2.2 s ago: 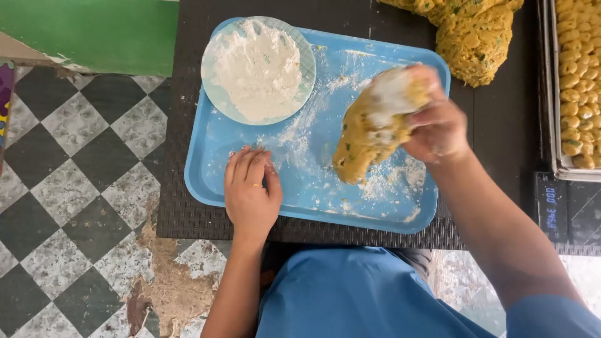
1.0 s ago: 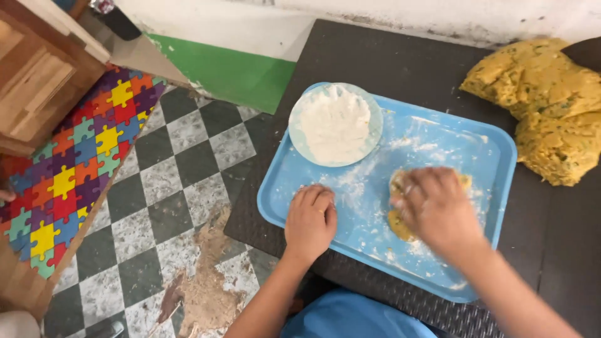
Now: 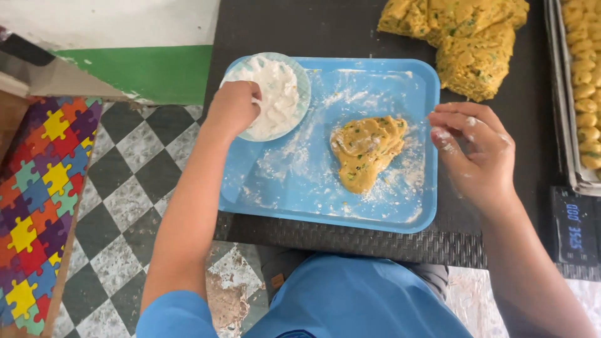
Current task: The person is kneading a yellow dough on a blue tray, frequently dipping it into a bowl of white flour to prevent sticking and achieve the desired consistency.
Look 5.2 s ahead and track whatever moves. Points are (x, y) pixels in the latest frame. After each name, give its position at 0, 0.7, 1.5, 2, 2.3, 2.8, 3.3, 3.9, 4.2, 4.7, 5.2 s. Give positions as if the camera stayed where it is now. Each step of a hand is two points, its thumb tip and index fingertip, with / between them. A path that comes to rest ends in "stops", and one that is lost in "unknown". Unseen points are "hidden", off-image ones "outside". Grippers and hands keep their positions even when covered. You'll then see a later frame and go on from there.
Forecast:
small yellow herb dough lump: (366, 150) (366, 150) (369, 153) (358, 159) (362, 149) (366, 156) (367, 157) (361, 159) (360, 157) (365, 161) (361, 185)
left hand: (249, 105)/(259, 103) (382, 114)/(395, 118) (359, 184)/(363, 114) (348, 174)/(332, 138) (350, 177)/(341, 142) (330, 170)/(334, 127) (348, 200)/(356, 168) (352, 200)/(360, 170) (355, 175)/(350, 174) (362, 148)/(351, 121) (360, 231)/(353, 186)
right hand: (436, 129)/(433, 119) (432, 129)/(431, 117) (361, 175)/(384, 107) (336, 119)/(349, 115) (343, 97)/(354, 97) (334, 202)/(345, 162) (382, 184)/(370, 169) (373, 166)/(381, 127) (373, 162)/(361, 120) (375, 161)/(385, 129) (377, 201)/(383, 171)

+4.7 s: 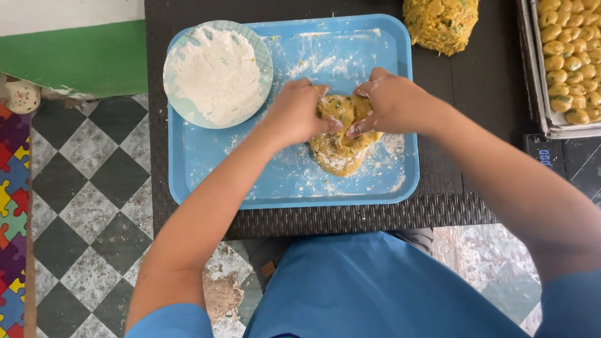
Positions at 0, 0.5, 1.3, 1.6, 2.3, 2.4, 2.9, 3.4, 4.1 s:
small yellow herb dough lump: (342, 133) (343, 157) (345, 140) (368, 127) (340, 128) (336, 121) (308, 102) (328, 134) (378, 143)
left hand: (339, 121)/(323, 91) (349, 210)/(336, 164) (343, 162)/(336, 142) (350, 144)/(345, 129) (310, 169)/(307, 163) (311, 168)/(308, 167) (299, 160)/(296, 163) (278, 153)/(272, 145) (315, 156)/(283, 128)
right hand: (354, 132)/(360, 96) (363, 176)/(366, 143) (369, 150)/(360, 127) (365, 125)/(388, 48) (314, 155)/(333, 101) (322, 133)/(336, 90) (297, 115)/(303, 76) (320, 152)/(330, 127) (362, 148)/(381, 117)

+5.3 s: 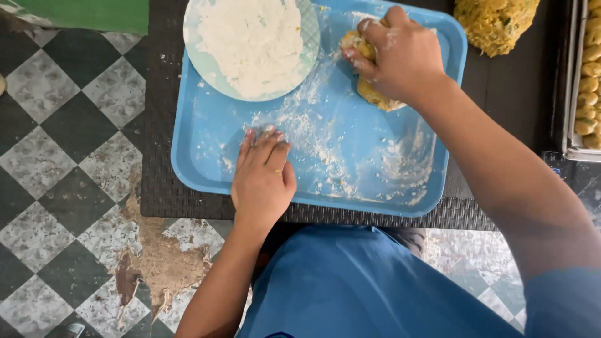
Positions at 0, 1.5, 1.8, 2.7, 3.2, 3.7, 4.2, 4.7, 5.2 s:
small yellow herb dough lump: (374, 71) (359, 102) (348, 103) (342, 163) (345, 162) (369, 84) (383, 86) stops
left hand: (281, 158)/(288, 145) (270, 151)/(276, 136) (271, 152)/(279, 137) (266, 145)/(276, 116) (265, 145)/(273, 112) (271, 152)/(272, 116) (272, 149)/(275, 118) (262, 70)/(269, 46) (246, 33)/(251, 27)
right hand: (349, 53)/(363, 27) (356, 139)/(370, 37) (347, 124)/(355, 69) (327, 159)/(322, 141) (328, 167)/(324, 146) (350, 95)/(369, 50) (376, 70)/(374, 36) (379, 5)/outside (509, 25)/(526, 1)

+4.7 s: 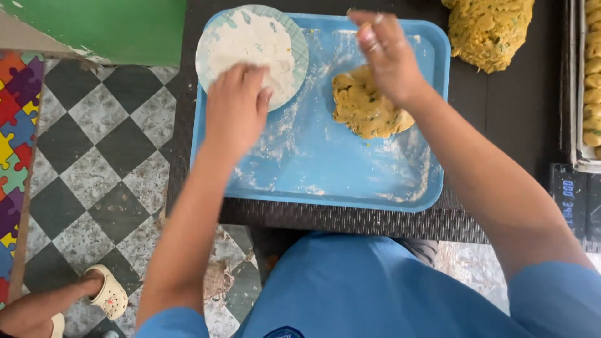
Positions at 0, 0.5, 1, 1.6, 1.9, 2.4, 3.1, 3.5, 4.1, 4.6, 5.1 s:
small yellow herb dough lump: (370, 101) (370, 101) (370, 101) (370, 101) (370, 101) (370, 101) (378, 106) (382, 107) (379, 107) (364, 112) (367, 107)
left hand: (264, 97)/(270, 77) (254, 67)/(259, 62) (320, 86)/(331, 78) (388, 84)/(399, 95) (406, 79)/(408, 88) (357, 77)/(371, 91) (385, 80)/(367, 90) (383, 82)/(401, 90) (354, 130)/(360, 74) (342, 129)/(350, 81) (364, 128)/(354, 87)
right hand: (358, 40)/(349, 23) (469, 50)/(481, 30) (455, 97)/(467, 65) (444, 103)/(452, 75) (436, 103)/(445, 80) (427, 97)/(431, 80) (399, 132)/(409, 71) (408, 133)/(414, 70) (412, 125)/(412, 81) (365, 81)/(351, 51) (343, 62)/(358, 64)

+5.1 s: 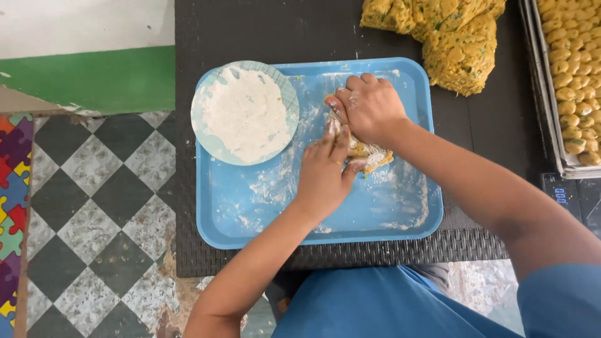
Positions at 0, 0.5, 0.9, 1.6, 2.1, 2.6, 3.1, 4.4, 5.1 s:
small yellow herb dough lump: (361, 137) (367, 125) (377, 140) (383, 147) (378, 151) (381, 172) (369, 159) (381, 158) (388, 173)
left hand: (363, 163)/(348, 127) (354, 154)/(347, 142) (343, 170)/(359, 142) (350, 157)/(352, 149) (345, 170)/(352, 120) (363, 213)/(366, 169) (356, 206)/(365, 169) (350, 196)/(371, 160) (334, 169)/(335, 152)
right hand: (333, 101)/(347, 100) (351, 139)/(356, 118) (351, 203)/(359, 154) (379, 179)/(381, 170) (392, 159)/(393, 112) (378, 210)/(397, 169) (370, 212)/(371, 163) (397, 181)/(384, 153) (408, 162)/(398, 153)

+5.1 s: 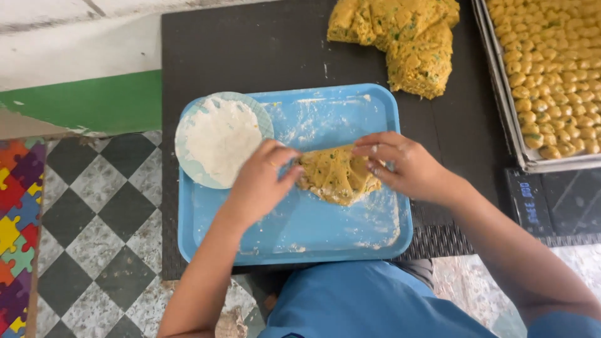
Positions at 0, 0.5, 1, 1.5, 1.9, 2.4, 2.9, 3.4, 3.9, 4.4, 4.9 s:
small yellow herb dough lump: (339, 174) (339, 174) (339, 174) (354, 171) (338, 168) (345, 158) (342, 165) (355, 169) (352, 164) (354, 168) (348, 167)
left hand: (300, 172)/(301, 157) (249, 138)/(251, 132) (332, 151)/(338, 152) (349, 201)/(333, 135) (317, 187)/(320, 152) (314, 186)/(315, 157) (317, 175)/(311, 148) (355, 186)/(342, 170) (352, 139)/(335, 144) (364, 165)/(340, 113) (317, 179)/(322, 149)
right hand: (364, 163)/(354, 155) (367, 152)/(359, 139) (386, 147)/(381, 131) (367, 214)/(367, 135) (325, 187)/(338, 141) (341, 129)/(349, 127) (329, 219)/(339, 180) (339, 230)/(346, 189) (345, 223)/(342, 187) (373, 189)/(370, 154) (372, 182)/(368, 151)

